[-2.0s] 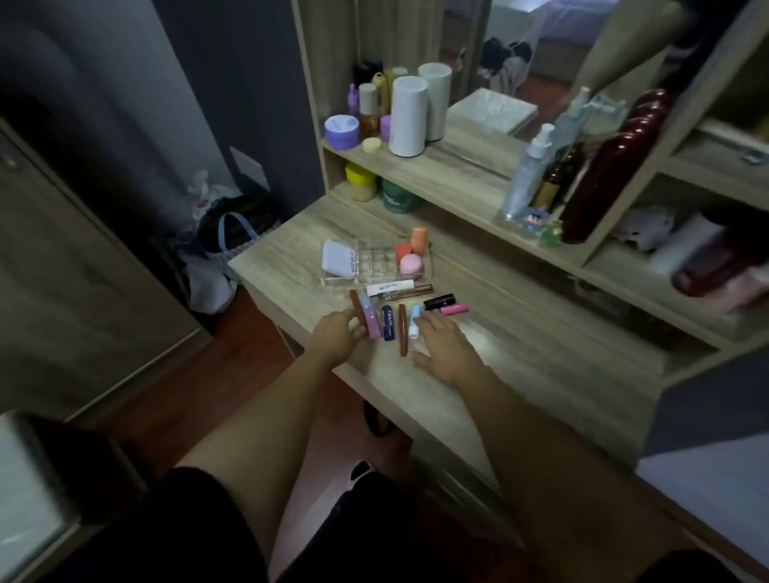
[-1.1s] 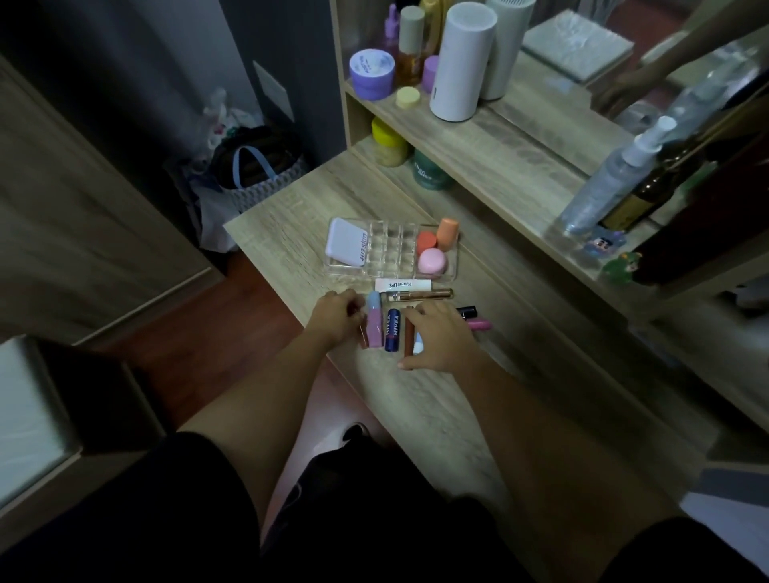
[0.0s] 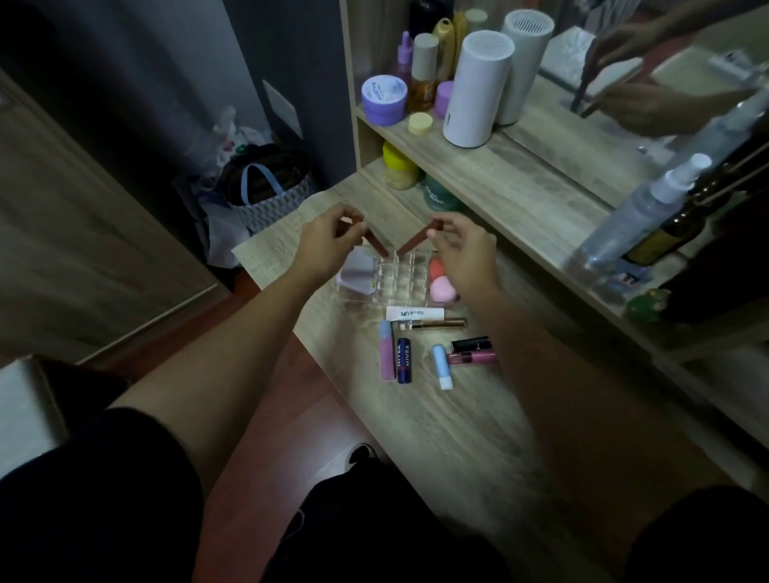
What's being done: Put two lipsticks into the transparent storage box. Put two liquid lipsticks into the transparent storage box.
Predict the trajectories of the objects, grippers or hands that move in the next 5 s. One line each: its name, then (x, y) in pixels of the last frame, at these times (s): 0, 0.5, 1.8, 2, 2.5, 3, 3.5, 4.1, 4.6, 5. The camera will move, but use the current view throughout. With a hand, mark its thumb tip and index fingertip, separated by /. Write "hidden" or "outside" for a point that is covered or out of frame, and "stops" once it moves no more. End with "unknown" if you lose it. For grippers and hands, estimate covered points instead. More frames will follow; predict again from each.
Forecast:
slim reddish-brown lipstick: (371, 239) (386, 245) stops
pink liquid lipstick with blue cap: (387, 350) (387, 350) (387, 350) (387, 350) (371, 358) (358, 309) (376, 255) (383, 263) stops
gold liquid lipstick with silver cap: (433, 323) (433, 323) (433, 323) (433, 323) (422, 326) (437, 286) (444, 228) (427, 246) stops
left hand: (361, 225)/(360, 224) (385, 237)/(387, 224) (374, 247)/(370, 229) (372, 293)/(375, 290) (379, 346)/(376, 336) (355, 305)/(362, 280) (370, 251)/(369, 238) (382, 266)/(382, 252) (387, 264)/(384, 252) (388, 265)/(382, 245)
right hand: (435, 235)/(434, 215) (414, 242)/(407, 225) (416, 263)/(418, 243) (427, 304)/(425, 298) (442, 329)/(435, 314) (437, 298)/(436, 284) (440, 231)/(446, 218) (424, 251)/(427, 244) (424, 256)/(424, 241) (425, 258)/(432, 234)

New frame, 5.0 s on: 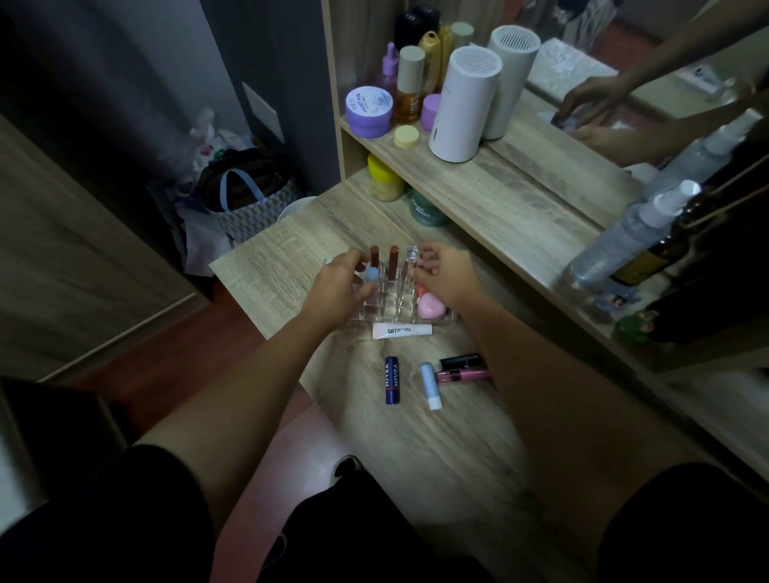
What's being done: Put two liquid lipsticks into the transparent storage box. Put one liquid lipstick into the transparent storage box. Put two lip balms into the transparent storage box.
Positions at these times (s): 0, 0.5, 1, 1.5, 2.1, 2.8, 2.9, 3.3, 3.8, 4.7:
white lip gloss tube: (402, 329) (406, 332) (405, 333) (405, 332) (391, 318) (390, 282) (391, 281) (389, 289) (389, 290) (392, 281)
bright pink liquid lipstick: (464, 375) (464, 375) (456, 381) (454, 385) (454, 312) (416, 277) (416, 277) (412, 287) stops
light blue lip balm: (430, 386) (430, 386) (430, 386) (430, 386) (430, 386) (430, 386) (430, 386) (430, 386) (430, 386) (415, 392)
left hand: (374, 283)/(367, 262) (380, 331)/(382, 323) (380, 342)/(378, 331) (375, 346)/(373, 334) (364, 311)/(367, 310) (393, 258)/(387, 265) (393, 257)/(386, 264) (395, 271)/(394, 268) (397, 271)/(394, 261) (377, 382)/(390, 372)
right hand: (412, 275)/(419, 249) (454, 335)/(449, 329) (469, 379)/(462, 366) (468, 380)/(459, 368) (449, 313)/(452, 294) (420, 287)/(418, 273) (418, 288)/(415, 276) (412, 297)/(412, 280) (411, 300)/(412, 283) (414, 389)/(423, 380)

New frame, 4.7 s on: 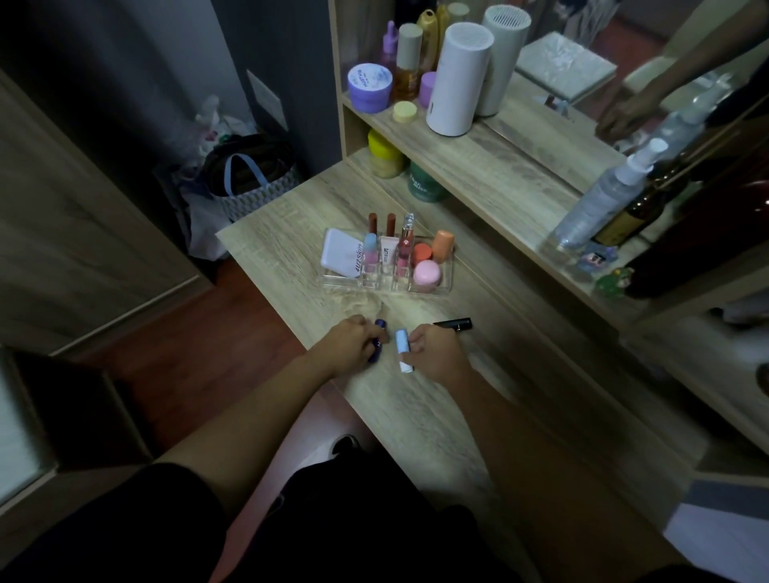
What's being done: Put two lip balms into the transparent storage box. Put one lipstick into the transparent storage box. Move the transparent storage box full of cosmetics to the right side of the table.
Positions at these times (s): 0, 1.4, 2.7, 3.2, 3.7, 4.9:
dark blue lip balm: (377, 340) (362, 269) stops
light blue lip balm: (404, 350) (381, 271) stops
black lipstick: (453, 325) (453, 325) (412, 269) (401, 264) (396, 272) (396, 270)
left hand: (369, 345)/(381, 337) (363, 276)/(360, 265) (380, 355)/(379, 328) (380, 355)/(379, 329) (379, 355)/(379, 326) (321, 277)/(305, 261)
right hand: (405, 352)/(413, 345) (382, 282)/(383, 268) (419, 269)/(425, 258) (405, 275)/(408, 258) (404, 278)/(404, 262) (403, 279)/(405, 266)

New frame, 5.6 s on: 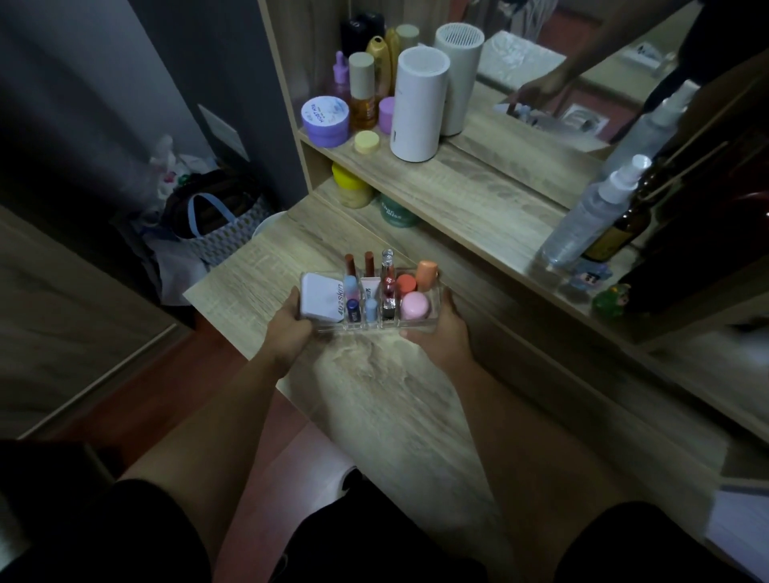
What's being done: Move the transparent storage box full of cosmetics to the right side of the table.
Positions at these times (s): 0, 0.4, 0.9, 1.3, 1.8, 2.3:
slim reddish-brown lipstick: (351, 266) (352, 267) (418, 295) (515, 337) (583, 373) (595, 375)
slim reddish-brown lipstick: (369, 264) (371, 268) (436, 300) (532, 346) (600, 384) (611, 386)
pink liquid lipstick with blue cap: (351, 288) (352, 290) (410, 316) (499, 356) (564, 389) (575, 391)
gold liquid lipstick with silver cap: (388, 263) (389, 266) (457, 304) (551, 356) (619, 396) (630, 398)
white lip gloss tube: (370, 287) (370, 289) (429, 322) (516, 366) (579, 399) (591, 403)
bright pink liquid lipstick: (389, 287) (389, 290) (448, 327) (534, 378) (595, 415) (607, 418)
dark blue lip balm: (353, 310) (352, 312) (405, 338) (486, 378) (546, 408) (558, 411)
light blue lip balm: (371, 310) (370, 313) (422, 346) (504, 389) (564, 422) (577, 424)
black lipstick: (389, 309) (389, 312) (439, 350) (517, 397) (577, 432) (588, 434)
transparent storage box: (369, 303) (369, 305) (424, 336) (508, 380) (569, 413) (582, 415)
left hand: (321, 326)/(318, 290) (326, 328)/(323, 295) (375, 340)/(376, 305) (450, 369)/(459, 327) (521, 397)/(521, 358) (531, 389)/(529, 356)
right hand: (399, 333)/(432, 287) (402, 332)/(431, 295) (448, 372)/(490, 338) (523, 420)/(578, 400) (582, 460)/(631, 452) (591, 462)/(646, 448)

